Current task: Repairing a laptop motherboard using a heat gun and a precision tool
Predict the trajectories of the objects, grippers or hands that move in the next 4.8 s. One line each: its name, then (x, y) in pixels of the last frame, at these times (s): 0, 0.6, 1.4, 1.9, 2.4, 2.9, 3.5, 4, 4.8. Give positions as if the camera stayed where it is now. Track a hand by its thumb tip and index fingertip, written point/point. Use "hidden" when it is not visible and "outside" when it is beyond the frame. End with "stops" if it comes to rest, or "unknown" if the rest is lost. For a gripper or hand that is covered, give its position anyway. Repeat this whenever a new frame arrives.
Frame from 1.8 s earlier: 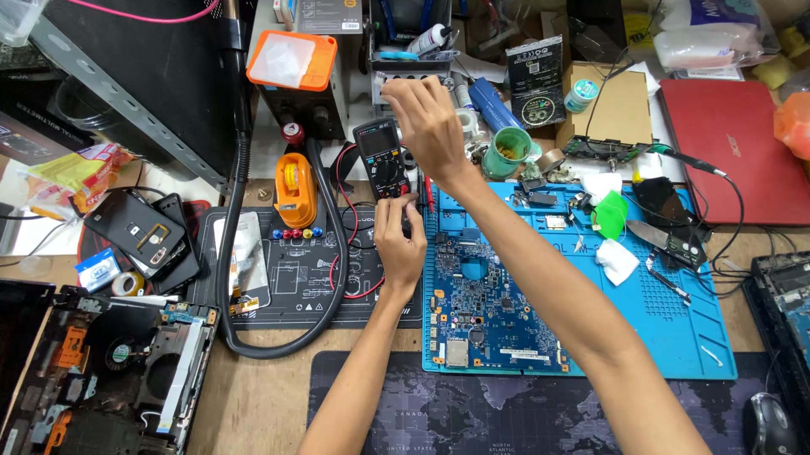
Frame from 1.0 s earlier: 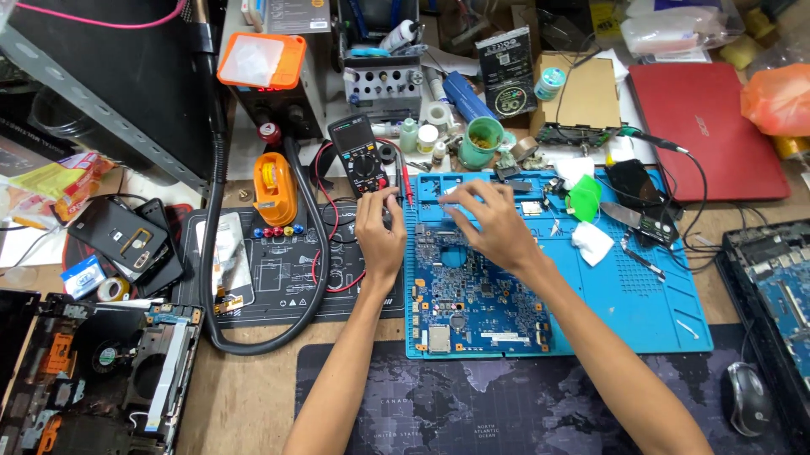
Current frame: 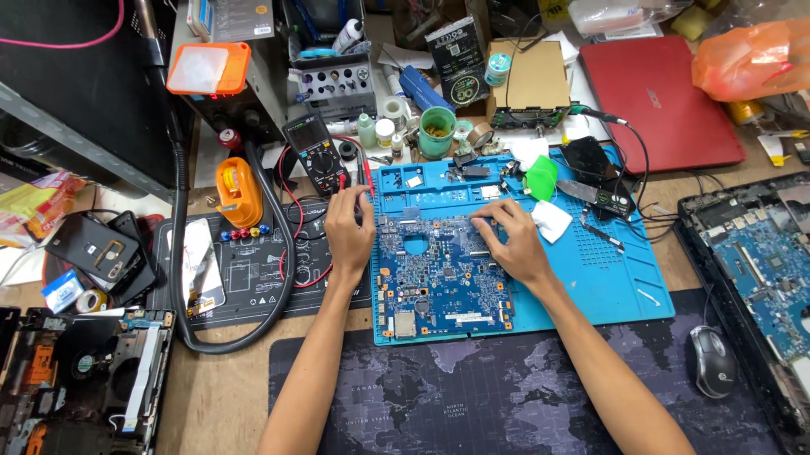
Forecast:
black hot air gun with hose: (153, 63) (153, 63) (153, 63) (153, 63) (153, 63) (153, 63) (153, 63) (158, 85) (211, 78)
left hand: (362, 193)/(372, 192) (376, 217)/(383, 213) (365, 222)/(378, 215) (364, 217)/(375, 213) (361, 214)/(371, 212) (260, 188)/(269, 184) (187, 138)/(153, 125) (179, 121)/(170, 127) (219, 115)/(210, 114)
right hand: (475, 220)/(471, 219) (497, 208)/(494, 215) (496, 209)/(491, 217) (491, 213)/(488, 220) (486, 210)/(485, 214) (343, 241)/(338, 240) (292, 276)/(282, 264) stops

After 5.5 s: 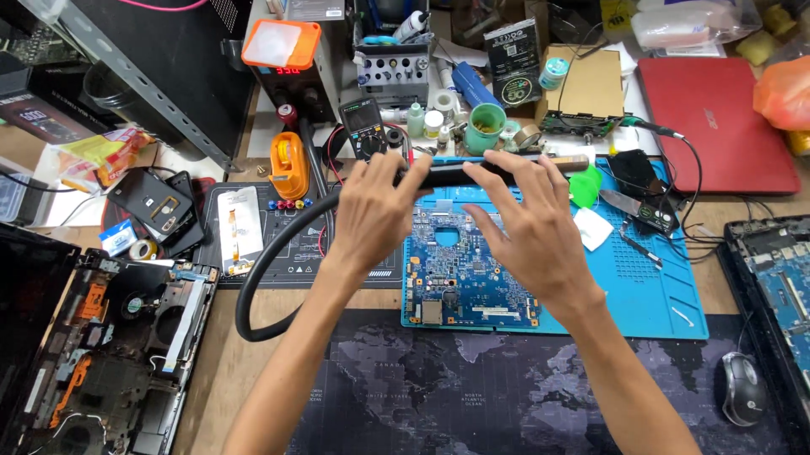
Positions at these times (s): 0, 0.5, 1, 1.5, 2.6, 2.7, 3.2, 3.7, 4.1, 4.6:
black hot air gun with hose: (462, 174) (478, 209) (514, 213) (477, 253) (435, 233) (440, 229) (454, 213) (443, 180) (428, 175) (410, 176)
left hand: (407, 181)/(426, 160) (441, 211)/(471, 193) (474, 257)/(489, 235) (489, 225)/(490, 216) (419, 204)/(425, 206) (420, 201)/(426, 204) (420, 188)/(431, 193) (399, 158)/(412, 161) (380, 148)/(394, 155) (357, 148)/(376, 152)
right hand: (468, 205)/(465, 163) (478, 222)/(486, 194) (499, 222)/(507, 199) (455, 247)/(462, 234) (540, 219)/(540, 227) (543, 221)/(544, 229) (534, 228)/(528, 235) (525, 239)/(520, 250) (524, 237)/(519, 246) (529, 234)/(521, 243)

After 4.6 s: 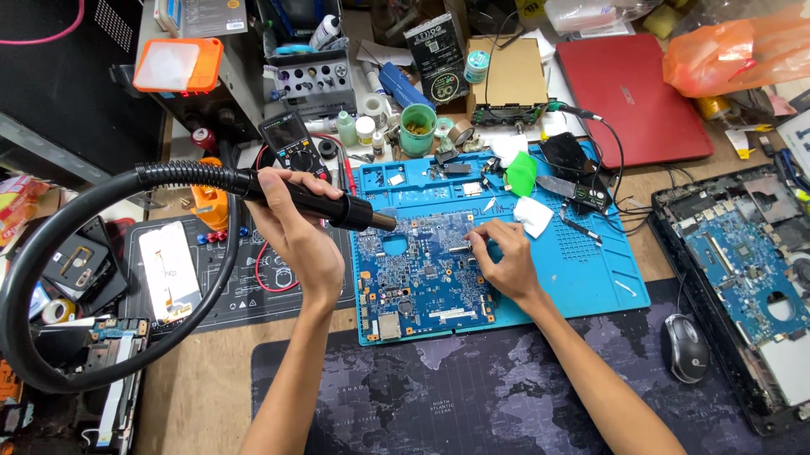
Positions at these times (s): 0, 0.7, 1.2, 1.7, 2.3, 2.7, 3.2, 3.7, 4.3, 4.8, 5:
black hot air gun with hose: (321, 205) (330, 205) (293, 180) (288, 172) (283, 168) (282, 169) (308, 176) (342, 183) stops
metal tweezers: hidden hidden hidden hidden hidden (355, 75) (459, 120) (478, 129) (453, 88) (434, 89) (435, 89)
left hand: (265, 178)/(289, 178) (284, 175)/(304, 176) (234, 150)/(258, 152) (239, 146)/(261, 151) (235, 147)/(259, 152) (231, 149)/(259, 152) (256, 150)/(279, 151) (305, 158)/(323, 161) stops
right hand: (472, 232)/(466, 242) (472, 231)/(466, 239) (464, 202)/(459, 212) (346, 106)/(348, 89) (323, 79)/(331, 79) (335, 73)/(333, 61) (467, 87)/(469, 76) (485, 126)/(469, 106) (439, 98)/(445, 85) (429, 92)/(429, 89) (430, 92)/(430, 90)

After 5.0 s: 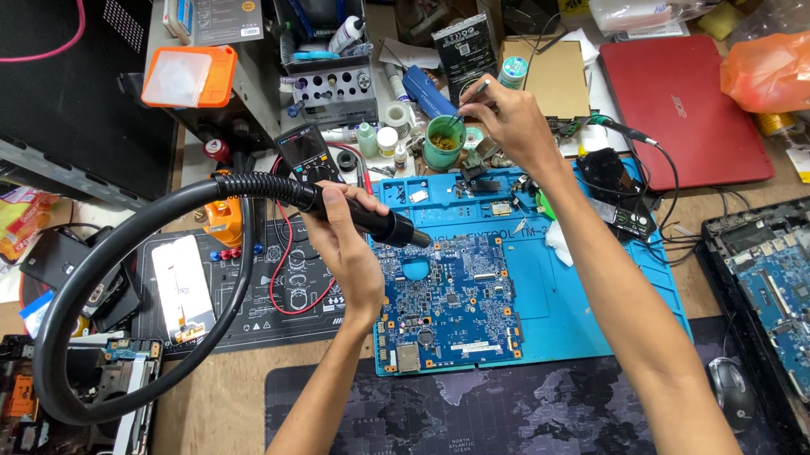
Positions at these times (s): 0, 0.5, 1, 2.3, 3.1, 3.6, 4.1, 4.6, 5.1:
black hot air gun with hose: (366, 216) (367, 217) (365, 218) (437, 228) (435, 228) (428, 228) (437, 231) (392, 217) (431, 227)
metal tweezers: (470, 102) (466, 104) (505, 91) (505, 242) stops
left hand: (331, 194)/(348, 196) (332, 192)/(352, 197) (328, 195)/(346, 198) (438, 217)/(441, 208) (441, 216)/(442, 208) (427, 214)/(430, 204) (442, 218)/(445, 210) (378, 201)/(390, 191) (430, 214)/(435, 205)
right hand: (463, 107)/(463, 103) (461, 107)/(462, 102) (494, 93)/(494, 90) (501, 243)/(506, 238) (503, 240)/(506, 238) stops

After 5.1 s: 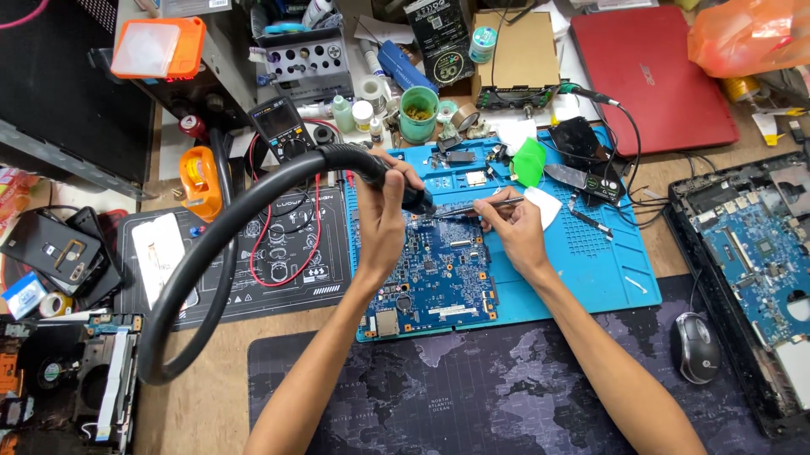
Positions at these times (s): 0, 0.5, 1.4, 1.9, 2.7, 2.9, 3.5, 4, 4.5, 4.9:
black hot air gun with hose: (395, 186) (374, 191) (392, 181) (392, 182) (409, 185) (413, 186) (388, 184) (381, 179) (366, 173) (359, 170)
metal tweezers: (481, 206) (484, 205) (481, 202) (477, 204) (479, 203) (480, 203) (506, 190) (502, 81) (446, 73) (432, 74)
left hand: (392, 171)/(400, 165) (358, 173)/(371, 168) (383, 159)/(391, 151) (384, 162)/(392, 154) (408, 164)/(413, 160) (413, 162)/(418, 158) (382, 164)/(390, 158) (375, 163)/(381, 155) (358, 159)/(366, 154) (351, 154)/(360, 151)
right hand: (477, 205)/(481, 205) (482, 201)/(485, 202) (476, 199)/(482, 199) (473, 203)/(480, 203) (475, 201)/(480, 202) (476, 201)/(481, 202) (497, 188)/(498, 189) (497, 81)/(496, 75) (441, 73)/(441, 69) (428, 76)/(429, 72)

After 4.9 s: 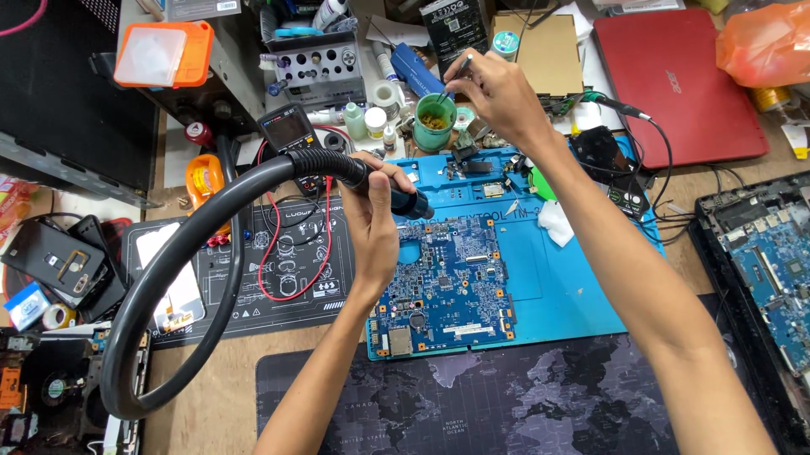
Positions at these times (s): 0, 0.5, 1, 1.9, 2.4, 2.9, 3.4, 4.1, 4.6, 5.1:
black hot air gun with hose: (382, 190) (382, 192) (413, 196) (421, 198) (437, 203) (451, 192) (410, 211) (414, 240) (452, 221) (457, 206)
metal tweezers: (453, 81) (493, 79) (512, 213) (501, 218) (505, 218) (515, 206) (529, 258) (531, 270) (512, 235) (501, 242)
blue laptop motherboard: (440, 287) (440, 287) (440, 287) (440, 287) (440, 287) (440, 287) (445, 287) (432, 307) stops
left hand: (375, 174)/(383, 168) (371, 176)/(380, 168) (405, 178)/(413, 168) (418, 174)/(422, 167) (440, 176)/(439, 167) (470, 179)/(467, 171) (413, 181)/(415, 171) (419, 213)/(419, 203) (469, 198)/(464, 190) (487, 208)/(478, 188)
right hand: (449, 83)/(450, 79) (487, 76)/(487, 71) (506, 213)/(515, 210) (500, 217)/(506, 216) (504, 220)/(507, 215) (521, 204)/(516, 194) (516, 264)/(508, 260) (520, 275)/(513, 268) (505, 240)/(505, 233) (495, 245)/(497, 238)

